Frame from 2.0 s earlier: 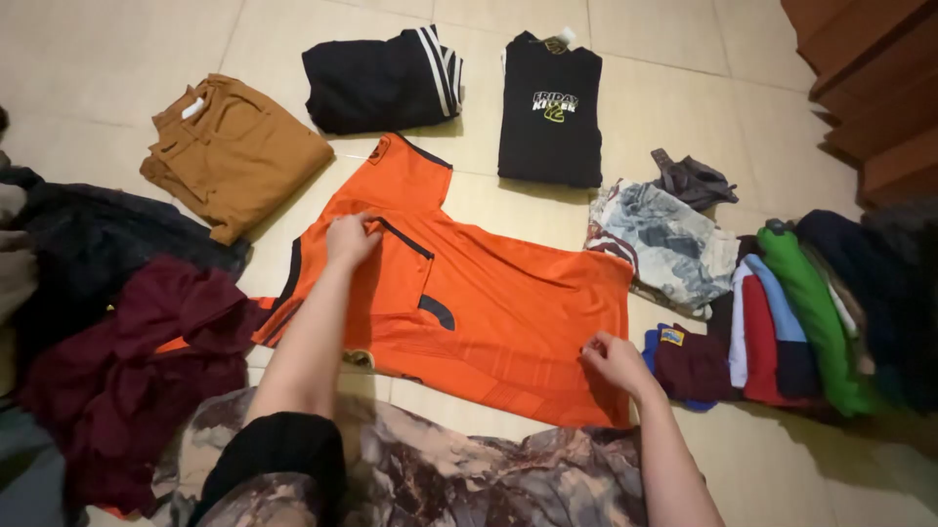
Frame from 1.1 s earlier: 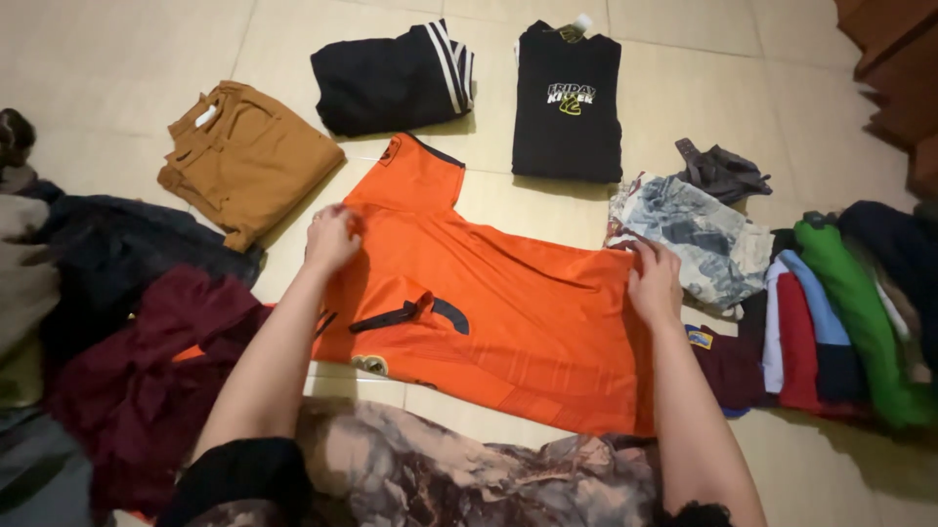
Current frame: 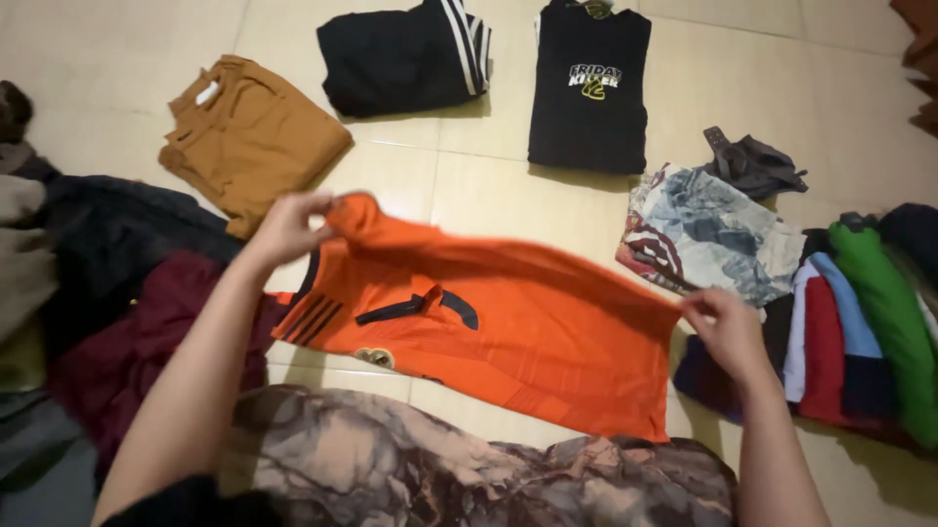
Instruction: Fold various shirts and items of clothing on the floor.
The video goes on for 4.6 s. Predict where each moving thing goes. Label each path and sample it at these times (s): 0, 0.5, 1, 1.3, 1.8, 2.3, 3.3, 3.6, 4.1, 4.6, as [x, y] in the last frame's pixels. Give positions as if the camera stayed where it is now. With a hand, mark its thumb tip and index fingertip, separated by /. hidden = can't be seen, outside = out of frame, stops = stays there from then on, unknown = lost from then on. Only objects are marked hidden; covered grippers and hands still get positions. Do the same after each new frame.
orange football jersey: [484, 307] [491, 340] [487, 344] [490, 338] [491, 334] [487, 338] [485, 346] [491, 339] [485, 336] [486, 333]
left hand: [341, 230]/[344, 211] [343, 294]/[340, 287] [343, 335]/[334, 335] [345, 312]/[330, 307] [365, 289]/[358, 289] [406, 321]/[392, 293] [346, 312]/[348, 310] [345, 315]/[350, 306] [345, 269]/[336, 253] [342, 233]/[340, 233]
right hand: [685, 307]/[687, 300] [659, 371]/[658, 364] [660, 383]/[654, 375] [658, 387]/[655, 376] [645, 398]/[645, 375] [650, 383]/[644, 375] [650, 406]/[655, 397] [641, 412]/[648, 403] [635, 369]/[664, 393] [643, 352]/[663, 386]

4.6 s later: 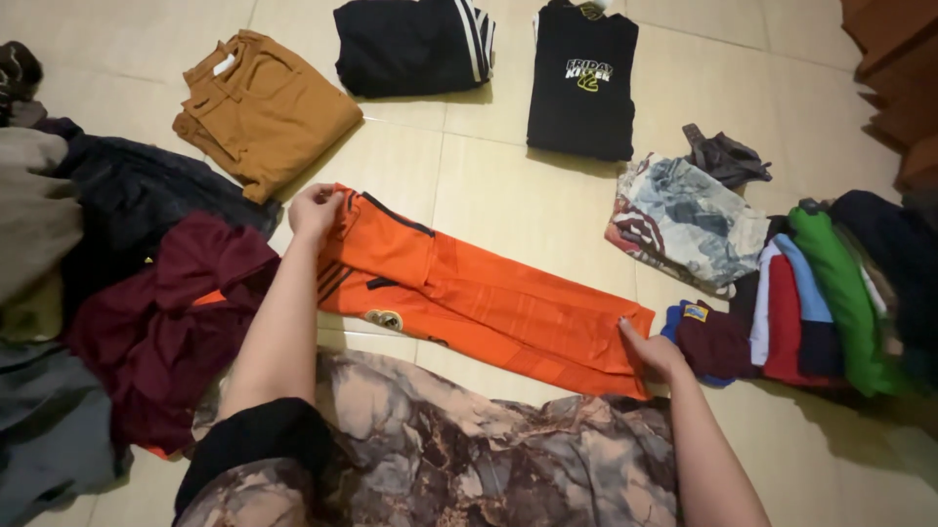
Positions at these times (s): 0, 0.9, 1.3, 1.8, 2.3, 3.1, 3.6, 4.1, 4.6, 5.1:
orange football jersey: [481, 300] [532, 312] [507, 324] [487, 309] [484, 311] [484, 283] [516, 305] [569, 257] outside [582, 72]
left hand: [345, 194]/[341, 195] [350, 267]/[341, 252] [405, 262]/[425, 267] [430, 285]/[422, 282] [411, 277]/[395, 255] [439, 269]/[467, 277] [445, 257]/[464, 255] [455, 284]/[437, 249] stops
right hand: [626, 323]/[642, 357] [675, 345]/[693, 340] [554, 304]/[561, 278] [456, 358]/[460, 342] [539, 317]/[561, 311] [500, 397]/[492, 395] [563, 317]/[540, 290] [618, 224]/[595, 215] [652, 53]/[643, 33] [589, 134]/[592, 119]

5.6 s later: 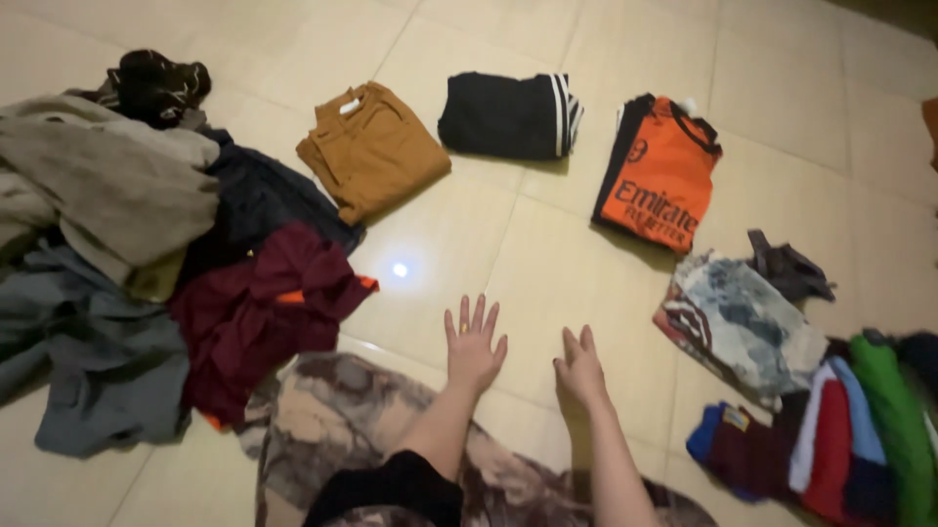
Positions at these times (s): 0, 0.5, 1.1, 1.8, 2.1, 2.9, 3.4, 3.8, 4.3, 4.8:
maroon shorts with orange stripes: [267, 315] [264, 312] [602, 338] [579, 335] [573, 343] [551, 398] [591, 432] [559, 494] [535, 436] [527, 481]
left hand: [505, 337]/[495, 303] [312, 286]/[309, 279] [573, 280]/[584, 255] [565, 442]/[564, 410] [543, 406]/[539, 387] [613, 506]/[626, 497] outside/[609, 518] outside [471, 363]/[472, 334] [519, 454]/[528, 455]
right hand: [560, 358]/[572, 324] [558, 415]/[565, 359] [605, 407]/[636, 368] [592, 417]/[599, 393] [572, 411]/[584, 390] [549, 435]/[537, 426] [539, 441]/[540, 434] [575, 451]/[594, 452] [526, 485]/[515, 451] [591, 500]/[570, 473]

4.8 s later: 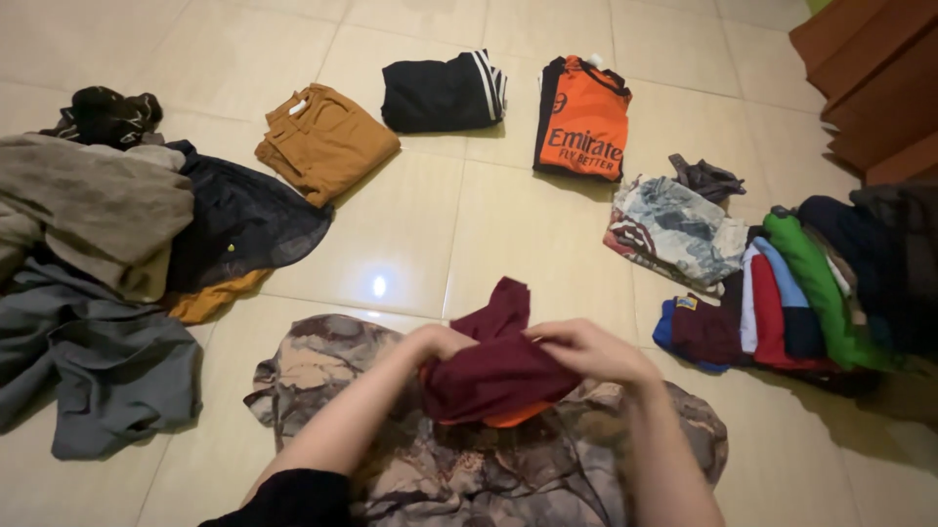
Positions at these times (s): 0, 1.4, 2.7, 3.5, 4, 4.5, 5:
maroon shorts with orange stripes: [495, 366] [532, 358] [503, 297] [557, 240] [550, 277] [557, 194] [471, 259]
left hand: [489, 363]/[498, 367] [545, 324]/[545, 332] [470, 260]/[446, 241] [445, 213]/[439, 194] [515, 164]/[510, 144] [426, 202]/[432, 198] [412, 279]/[395, 284]
right hand: [543, 349]/[524, 337] [576, 306]/[565, 291] [593, 253]/[595, 243] [699, 246]/[706, 225] [708, 195]/[712, 150] [526, 326]/[521, 279] [550, 339]/[555, 302]

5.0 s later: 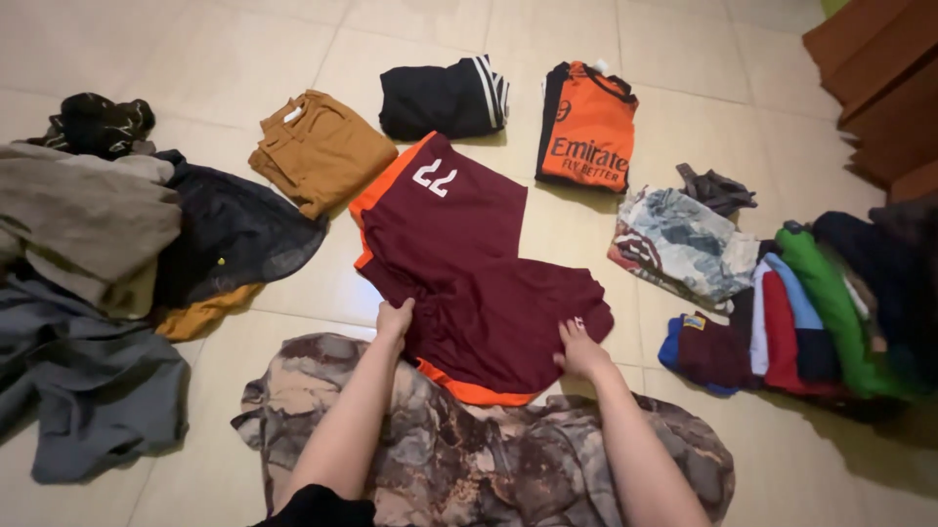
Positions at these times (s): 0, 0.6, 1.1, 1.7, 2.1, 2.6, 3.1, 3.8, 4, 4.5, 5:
maroon shorts with orange stripes: [472, 275] [483, 275] [481, 281] [479, 285] [520, 263] [534, 245] [551, 263] [525, 325] [541, 228] [515, 316] [522, 308]
left hand: [412, 297]/[395, 301] [409, 297]/[386, 297] [407, 299]/[396, 308] [396, 299]/[383, 306] [399, 205]/[396, 187] [455, 193]/[451, 137] [432, 197]/[417, 167] [416, 244]/[412, 213] [446, 213]/[444, 171] [493, 403]/[499, 395] [505, 275]/[513, 245]
right hand: [555, 358]/[560, 319] [559, 298]/[559, 288] [573, 307]/[568, 308] [537, 305]/[542, 316] [657, 232]/[653, 235] [684, 215]/[681, 208] [672, 238]/[670, 237] [661, 272]/[659, 258] [683, 223]/[683, 210] [615, 331]/[615, 312] [602, 328]/[602, 316]

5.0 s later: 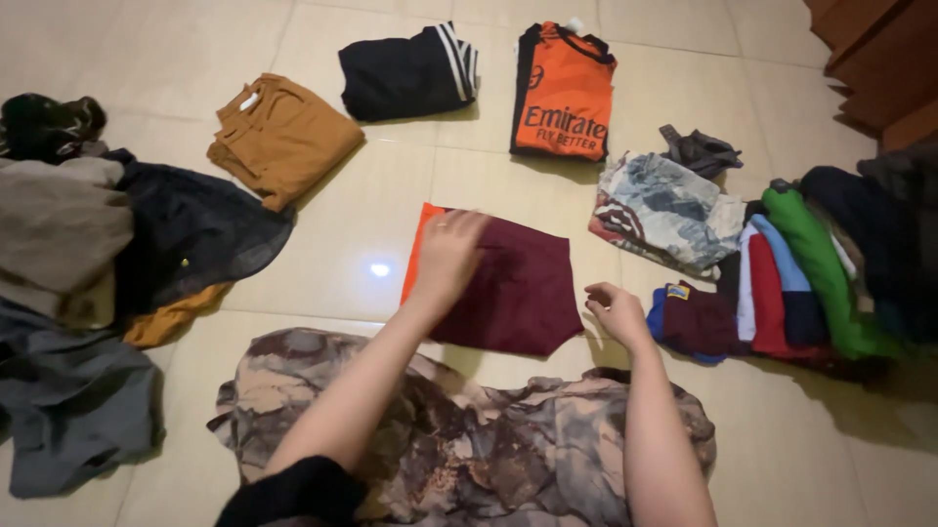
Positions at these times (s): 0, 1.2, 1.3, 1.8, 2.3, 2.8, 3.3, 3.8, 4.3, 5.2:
maroon shorts with orange stripes: [495, 285] [484, 283] [479, 284] [460, 401] [474, 210] [492, 278] [495, 259] [502, 236] stops
blue and white patterned shorts: [668, 212] [668, 212] [668, 212] [668, 212] [668, 212] [668, 212] [668, 212] [668, 212] [669, 169] [501, 148]
left hand: [480, 252]/[486, 221] [446, 314]/[432, 290] [444, 307]/[428, 288] [425, 337]/[429, 296] [430, 232]/[432, 216] [444, 337]/[429, 310] [472, 264]/[447, 251] [469, 266]/[455, 233] [470, 284]/[460, 249] [435, 226]/[483, 220]
right hand: [587, 302]/[588, 289] [548, 326]/[558, 316] [555, 319]/[562, 309] [606, 349]/[595, 321] [626, 245]/[622, 225] [570, 339]/[568, 332] [530, 280]/[544, 266] [600, 241]/[602, 237] [686, 237]/[678, 240] [555, 227]/[544, 212]

